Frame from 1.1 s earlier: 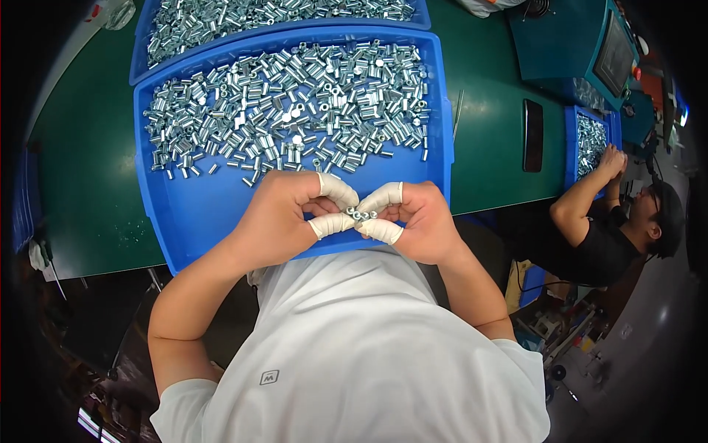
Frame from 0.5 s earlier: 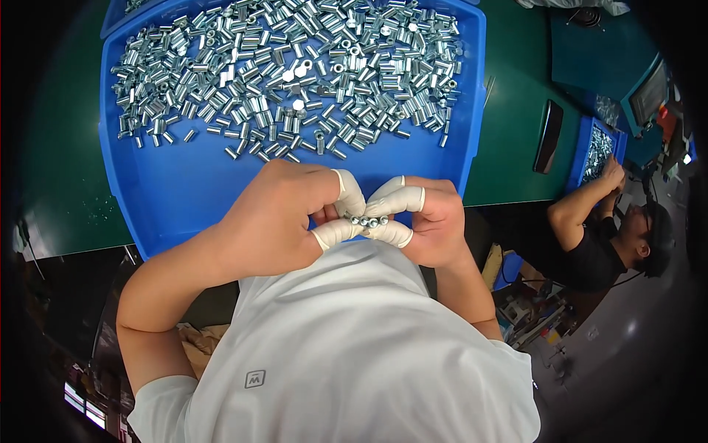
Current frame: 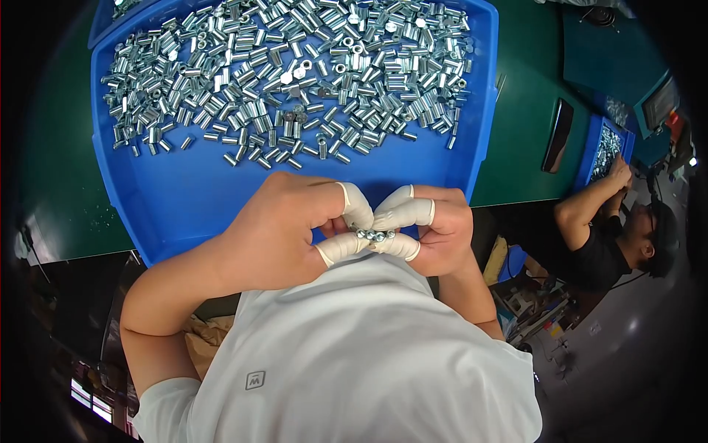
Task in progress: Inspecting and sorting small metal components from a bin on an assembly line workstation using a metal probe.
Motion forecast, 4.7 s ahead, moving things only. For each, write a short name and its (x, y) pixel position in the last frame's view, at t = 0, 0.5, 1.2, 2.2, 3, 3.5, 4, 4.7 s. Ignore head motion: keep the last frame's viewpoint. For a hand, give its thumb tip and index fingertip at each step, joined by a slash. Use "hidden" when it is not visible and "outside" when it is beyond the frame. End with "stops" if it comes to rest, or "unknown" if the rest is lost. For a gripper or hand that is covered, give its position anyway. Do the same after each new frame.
bunch of small silver metal sleeves: (375, 235) (377, 237) (376, 237) (371, 226) (367, 223) (368, 222) (367, 217) (367, 216)
left hand: (366, 243)/(364, 227) (368, 247)/(362, 230) (361, 244)/(363, 227) (358, 233)/(358, 214) (356, 226)/(355, 210) stops
right hand: (370, 240)/(374, 221) (370, 246)/(375, 224) (369, 248)/(374, 223) (367, 232)/(368, 211) (360, 233)/(364, 204) stops

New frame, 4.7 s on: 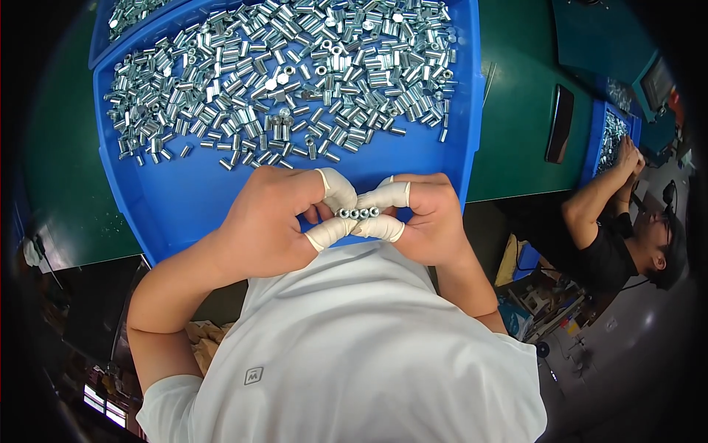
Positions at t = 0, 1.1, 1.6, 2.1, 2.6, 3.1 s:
black smartphone: (560, 124) (560, 124) (560, 124) (560, 124) (560, 124) (539, 120)
left hand: (348, 221)/(345, 208) (331, 200)/(355, 187) (307, 56)/(312, 33) (244, 16)/outside (203, 215)/(200, 198) (204, 221)/(194, 203)
right hand: (354, 227)/(356, 203) (339, 204)/(335, 181) (350, 170)/(343, 131) (347, 184)/(338, 150) (543, 141)/(574, 128) (535, 143)/(561, 117)

